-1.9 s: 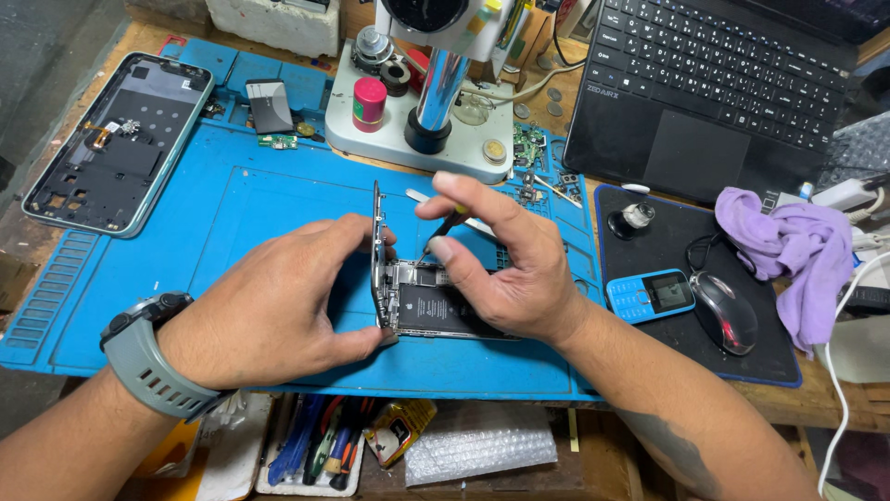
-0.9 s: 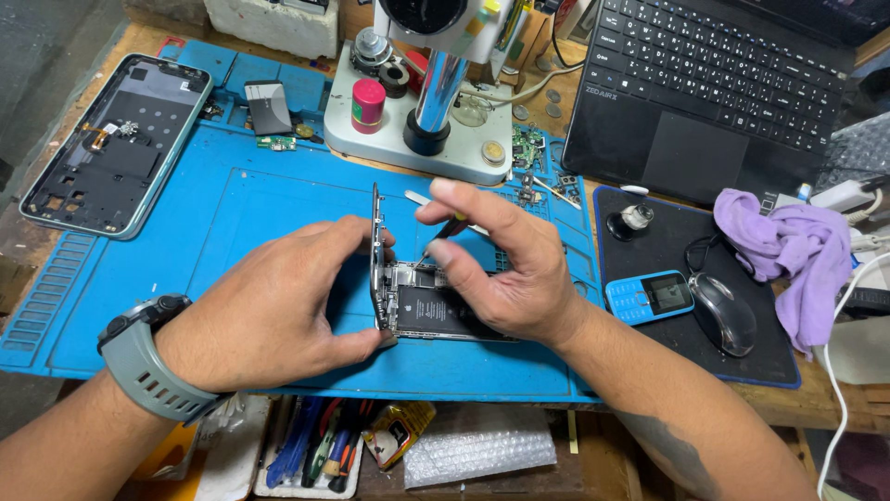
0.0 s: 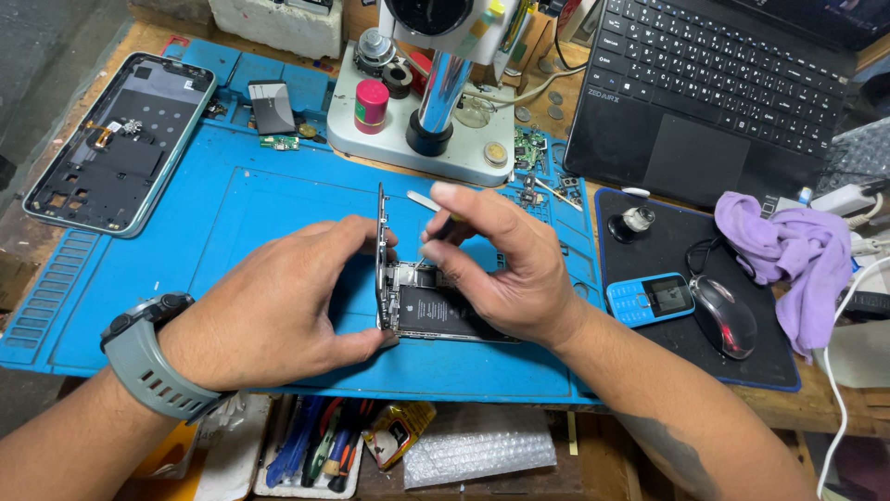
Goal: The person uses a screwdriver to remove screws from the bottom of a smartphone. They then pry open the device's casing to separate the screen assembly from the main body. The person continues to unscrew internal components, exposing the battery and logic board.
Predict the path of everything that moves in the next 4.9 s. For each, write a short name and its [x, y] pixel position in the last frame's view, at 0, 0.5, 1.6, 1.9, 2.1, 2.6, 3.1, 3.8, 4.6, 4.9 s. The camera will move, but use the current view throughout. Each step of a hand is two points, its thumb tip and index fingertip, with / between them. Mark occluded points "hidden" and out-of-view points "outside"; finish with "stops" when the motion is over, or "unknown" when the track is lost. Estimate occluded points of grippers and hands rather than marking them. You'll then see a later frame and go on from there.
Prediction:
black precision screwdriver with yellow cap: [448, 231] [441, 237] [437, 238] [439, 236] [439, 235] [459, 215] [487, 179] [492, 167] [445, 224] [472, 199]
right hand: [425, 254]/[435, 187] [427, 262]/[432, 201] [422, 261]/[429, 192] [422, 255]/[425, 194] [424, 261]/[430, 197] [453, 237]/[490, 135] [487, 182]/[505, 120] [492, 168]/[499, 138] [439, 248]/[447, 180] [466, 220]/[490, 145]

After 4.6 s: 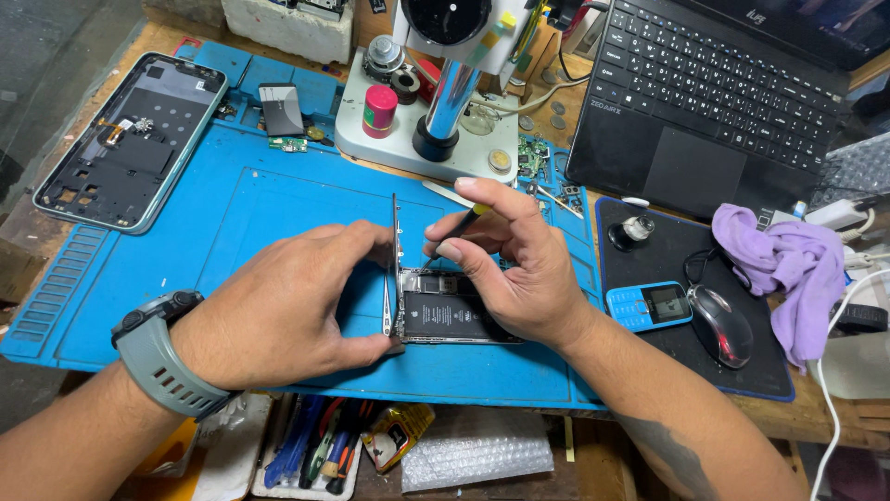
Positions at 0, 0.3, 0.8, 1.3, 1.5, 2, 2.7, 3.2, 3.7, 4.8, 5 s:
black precision screwdriver with yellow cap: [458, 230] [484, 207] [497, 182] [489, 185] [487, 187] [482, 190] [484, 191] [485, 239] [454, 261] [446, 266] [443, 265]
right hand: [450, 253]/[461, 188] [478, 227]/[504, 154] [499, 177]/[487, 175] [502, 176]/[486, 176] [503, 177]/[485, 180] [493, 182]/[478, 183] [492, 185]/[480, 186] [473, 261]/[497, 195] [448, 275]/[461, 230] [434, 281]/[448, 244] [429, 285]/[444, 248]

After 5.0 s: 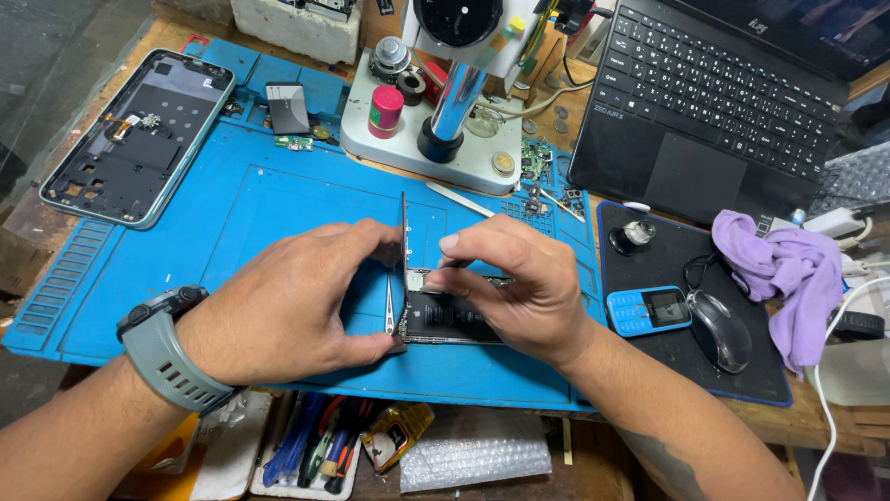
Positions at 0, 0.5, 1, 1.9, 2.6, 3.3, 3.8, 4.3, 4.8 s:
black precision screwdriver with yellow cap: [451, 263] [444, 261] [443, 261] [456, 261] [454, 258] [459, 256] [454, 253] [472, 236] [464, 244]
right hand: [436, 283]/[452, 245] [438, 281]/[436, 238] [449, 283]/[433, 240] [444, 274]/[448, 234] [441, 282]/[451, 218] [454, 273]/[455, 213] [443, 275]/[455, 195] [459, 258]/[492, 170] [449, 267]/[471, 182]

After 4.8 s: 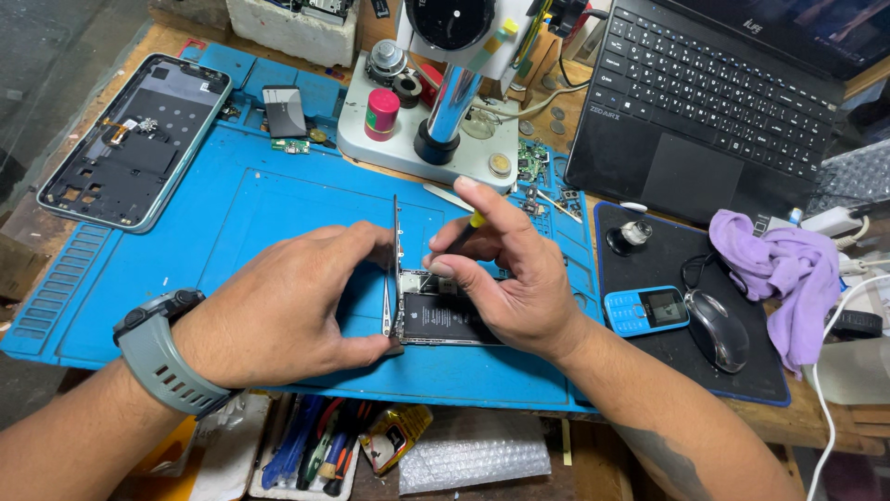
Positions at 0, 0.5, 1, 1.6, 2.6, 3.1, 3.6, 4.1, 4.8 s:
black precision screwdriver with yellow cap: [458, 244] [467, 236] [497, 196] [497, 190] [529, 169] [470, 214] [464, 220] [454, 238] [474, 251]
right hand: [444, 267]/[464, 182] [451, 259]/[481, 173] [474, 211]/[529, 118] [478, 198]/[469, 191] [510, 177]/[497, 160] [474, 223]/[456, 203] [466, 229]/[437, 210] [459, 241]/[429, 217] [455, 269]/[467, 218]

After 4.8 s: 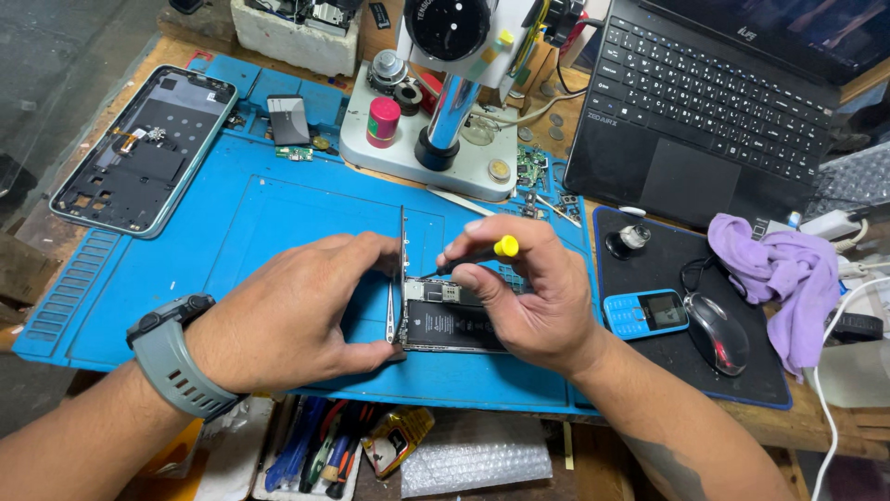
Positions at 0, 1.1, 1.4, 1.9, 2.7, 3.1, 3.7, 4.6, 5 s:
black precision screwdriver with yellow cap: [477, 256] [443, 265] [439, 252] [445, 257] [446, 256] [443, 258] [442, 253] [486, 198] [483, 192]
right hand: [458, 274]/[470, 223] [427, 282]/[438, 243] [432, 276]/[432, 218] [428, 271]/[434, 220] [430, 275]/[434, 215] [442, 277]/[440, 213] [432, 278]/[444, 193] [480, 211]/[488, 172] [482, 192]/[485, 179]

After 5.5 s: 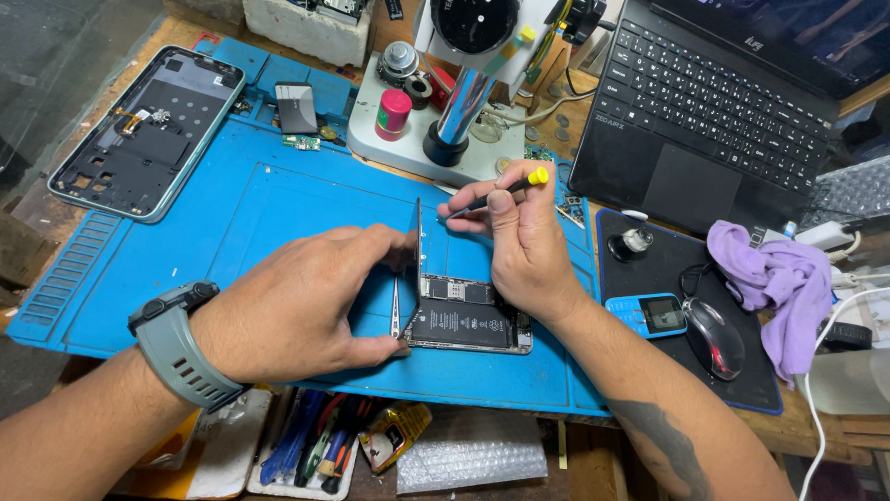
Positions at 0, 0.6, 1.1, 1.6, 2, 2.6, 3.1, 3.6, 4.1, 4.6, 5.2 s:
black precision screwdriver with yellow cap: [498, 193] [501, 192] [463, 245] [459, 245] [454, 253] [456, 253] [454, 252] [461, 242] [514, 236] [485, 248] [451, 252]
right hand: [494, 193]/[494, 184] [495, 192]/[501, 181] [451, 261]/[472, 200] [448, 260]/[468, 202] [434, 274]/[454, 226] [444, 262]/[449, 223] [456, 269]/[460, 216] [459, 262]/[470, 190] [497, 253]/[551, 198] [471, 262]/[511, 212] [435, 269]/[455, 216]

